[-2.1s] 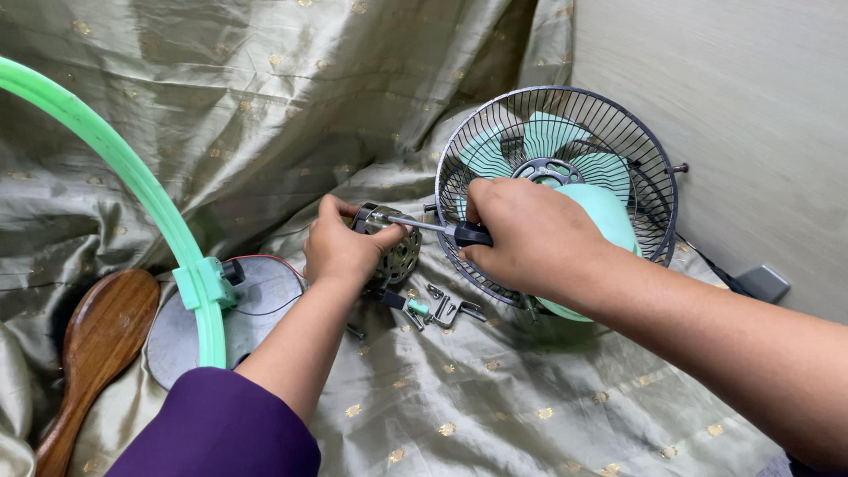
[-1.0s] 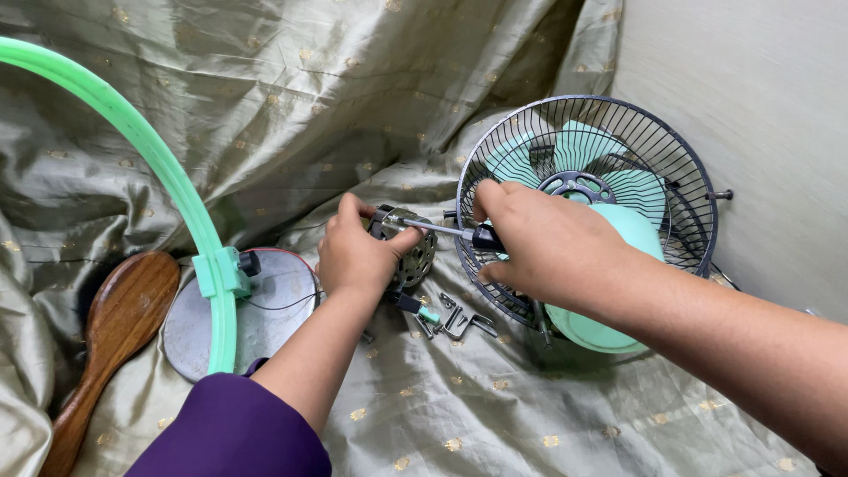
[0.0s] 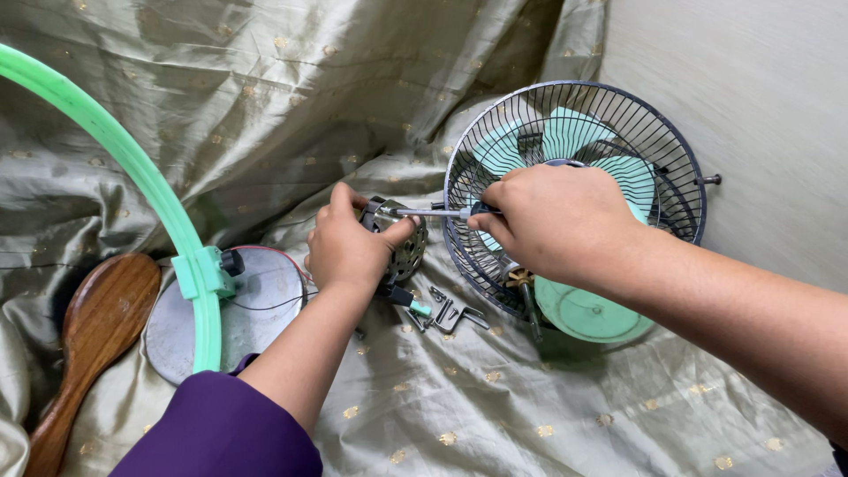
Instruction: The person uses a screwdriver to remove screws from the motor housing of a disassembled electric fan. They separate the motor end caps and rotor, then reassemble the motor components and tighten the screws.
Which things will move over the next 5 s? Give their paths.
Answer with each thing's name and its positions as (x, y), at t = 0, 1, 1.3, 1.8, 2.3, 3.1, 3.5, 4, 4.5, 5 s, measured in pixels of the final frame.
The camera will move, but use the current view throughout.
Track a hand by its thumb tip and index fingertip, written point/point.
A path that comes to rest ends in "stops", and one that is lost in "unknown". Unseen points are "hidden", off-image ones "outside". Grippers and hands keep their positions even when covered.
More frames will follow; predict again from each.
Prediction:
black-handled screwdriver: (477, 212) (477, 229) (460, 219) (463, 214) (462, 217) (460, 215) (460, 204) stops
left hand: (412, 229)/(361, 210) (409, 232)/(360, 211) (395, 221)/(345, 209) (405, 226)/(355, 201) (405, 225)/(349, 204) stops
right hand: (480, 230)/(514, 227) (493, 238)/(481, 210) (461, 238)/(474, 222) (471, 236)/(472, 197) (462, 236)/(477, 217) (456, 237)/(466, 212) (464, 226)/(479, 205) (458, 224)/(491, 211) (461, 227)/(483, 194) (461, 228)/(485, 200)

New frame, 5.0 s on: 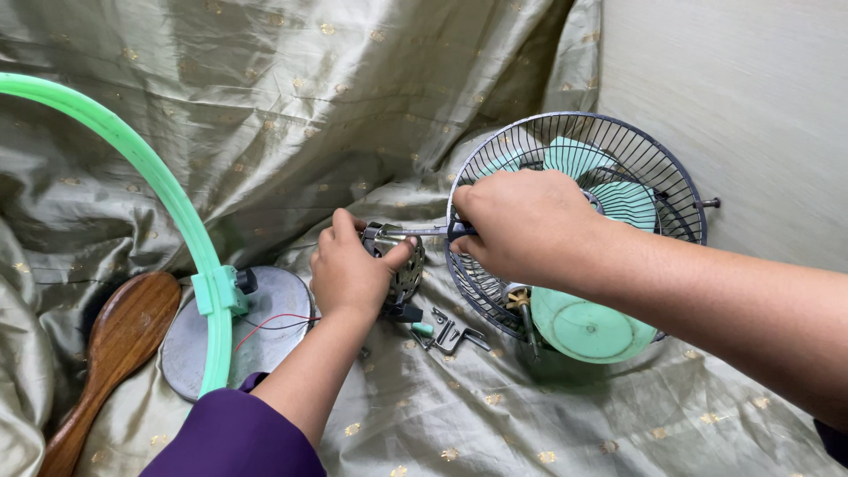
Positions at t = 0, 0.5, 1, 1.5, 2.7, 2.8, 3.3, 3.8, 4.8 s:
right hand: (464, 251)/(487, 224) (470, 248)/(482, 221) (470, 248)/(463, 212) (466, 261)/(457, 205) (441, 275)/(451, 213) (454, 250)/(457, 214) (465, 267)/(462, 210) (437, 272)/(457, 223) (461, 254)/(488, 238)

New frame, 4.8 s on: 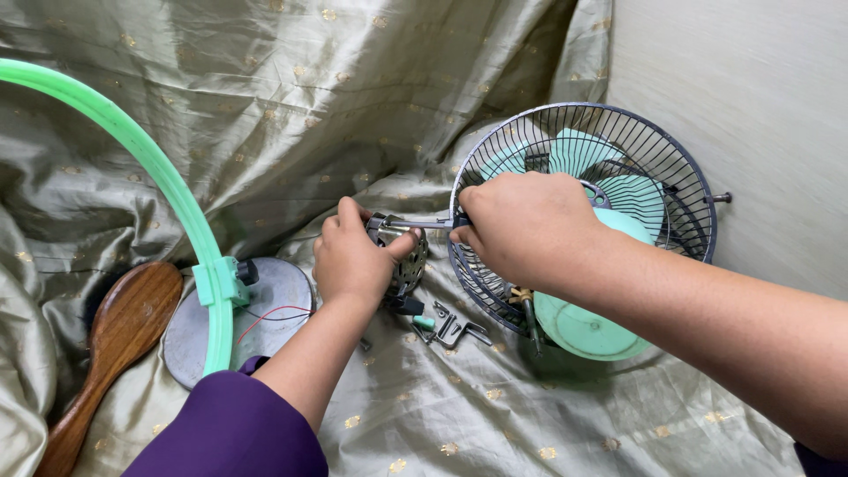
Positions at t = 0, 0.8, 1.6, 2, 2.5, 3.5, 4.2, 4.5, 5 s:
black-handled screwdriver: (461, 223) (465, 229) (464, 219) (466, 230) (468, 229) (465, 232) (464, 227) (471, 231) (472, 237)
right hand: (466, 244)/(494, 228) (451, 266)/(457, 201) (469, 238)/(493, 218) (471, 249)/(474, 209) (462, 261)/(465, 205) (462, 243)/(493, 241) (460, 242)/(492, 241) (473, 254)/(478, 215) (472, 261)/(471, 208)

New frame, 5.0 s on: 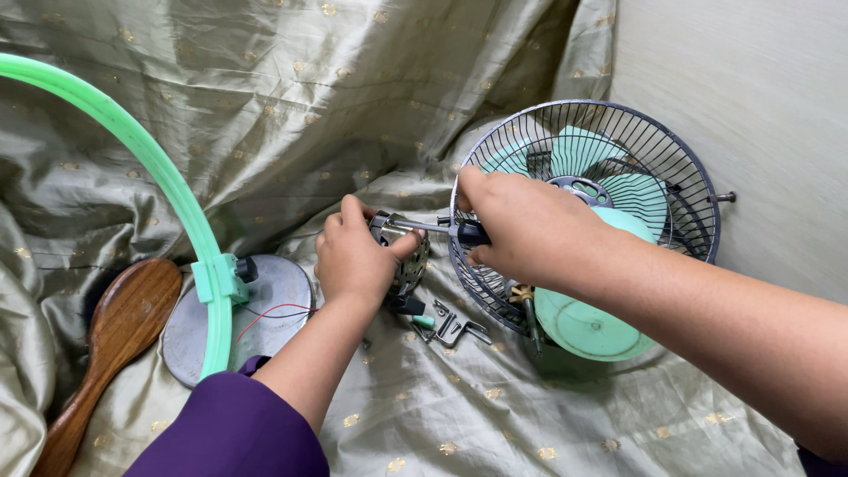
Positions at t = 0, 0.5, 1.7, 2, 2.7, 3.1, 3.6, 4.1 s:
black-handled screwdriver: (470, 233) (470, 223) (461, 271) (463, 270) (459, 269) (458, 271) stops
left hand: (417, 239)/(366, 218) (420, 238)/(364, 212) (418, 277)/(358, 225) (418, 273)/(361, 221) (399, 280)/(347, 216) (400, 284)/(356, 227) (397, 282)/(356, 229) (395, 281)/(344, 244)
right hand: (471, 258)/(470, 205) (465, 240)/(484, 224) (465, 294)/(477, 275) (463, 291)/(476, 271) (452, 284)/(464, 265) (452, 287)/(464, 269) (451, 290)/(465, 272) (448, 294)/(465, 275)

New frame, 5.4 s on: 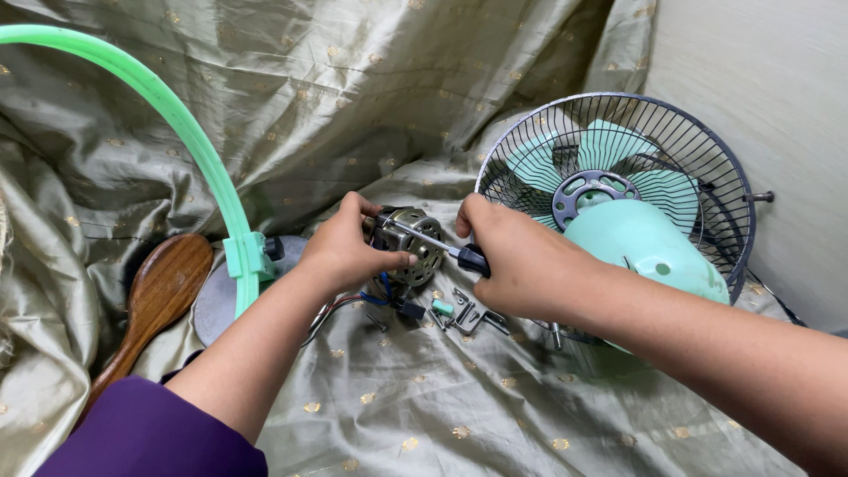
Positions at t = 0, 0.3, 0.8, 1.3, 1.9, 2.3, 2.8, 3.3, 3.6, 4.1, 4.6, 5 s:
black-handled screwdriver: (473, 260) (477, 241) (479, 244) (483, 233) (480, 230) (475, 237) (477, 236) (493, 248) (498, 249) (497, 242) (489, 253) (497, 252)
left hand: (410, 265)/(369, 215) (410, 263)/(366, 212) (413, 263)/(363, 210) (416, 260)/(367, 211) (417, 253)/(367, 210) (416, 252)/(366, 210) (417, 251)/(367, 212) (419, 256)/(373, 211) (422, 261)/(377, 216) (429, 256)/(384, 207) (419, 262)/(374, 215) (420, 263)/(375, 216)
right hand: (482, 277)/(464, 227) (473, 260)/(488, 243) (483, 265)/(476, 218) (477, 252)/(496, 237) (477, 251)/(489, 223) (462, 242)/(490, 248) (476, 258)/(489, 222) (463, 235)/(494, 253) (471, 222)/(487, 270) (505, 254)/(497, 218) (468, 262)/(485, 253) (470, 237)/(477, 265)

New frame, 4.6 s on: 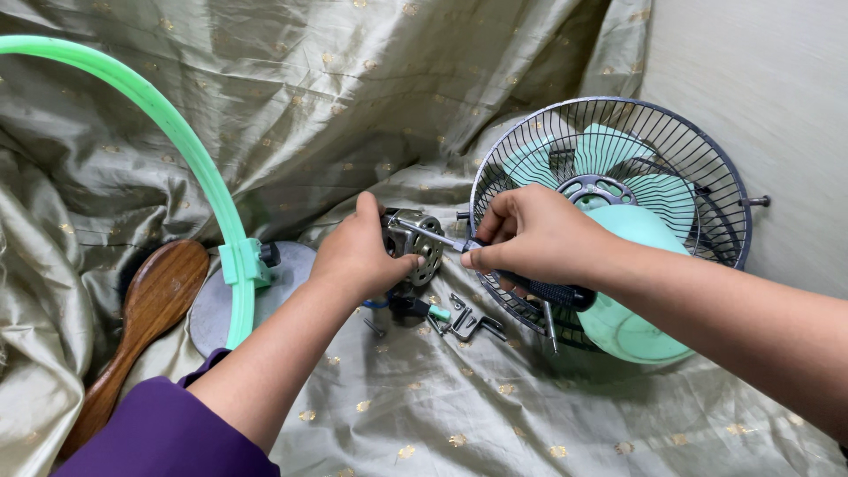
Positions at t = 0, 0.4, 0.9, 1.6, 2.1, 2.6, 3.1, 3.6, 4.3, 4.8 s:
black-handled screwdriver: (488, 254) (496, 254) (490, 243) (477, 230) (478, 236) (482, 237) (473, 234) (481, 238) (483, 234) (487, 227)
left hand: (418, 264)/(372, 217) (419, 265)/(373, 218) (419, 253)/(372, 205) (414, 254)/(365, 208) (414, 256)/(366, 208) (413, 253)/(364, 207) (411, 261)/(364, 208) (408, 259)/(368, 206) (417, 254)/(382, 195) (420, 259)/(384, 196)
right hand: (467, 264)/(484, 255) (469, 239)/(476, 267) (491, 265)/(462, 205) (476, 245)/(474, 221) (480, 253)/(474, 230) (495, 256)/(463, 214) (479, 252)/(453, 214) (487, 258)/(460, 218) (490, 253)/(466, 217) (507, 252)/(462, 215)

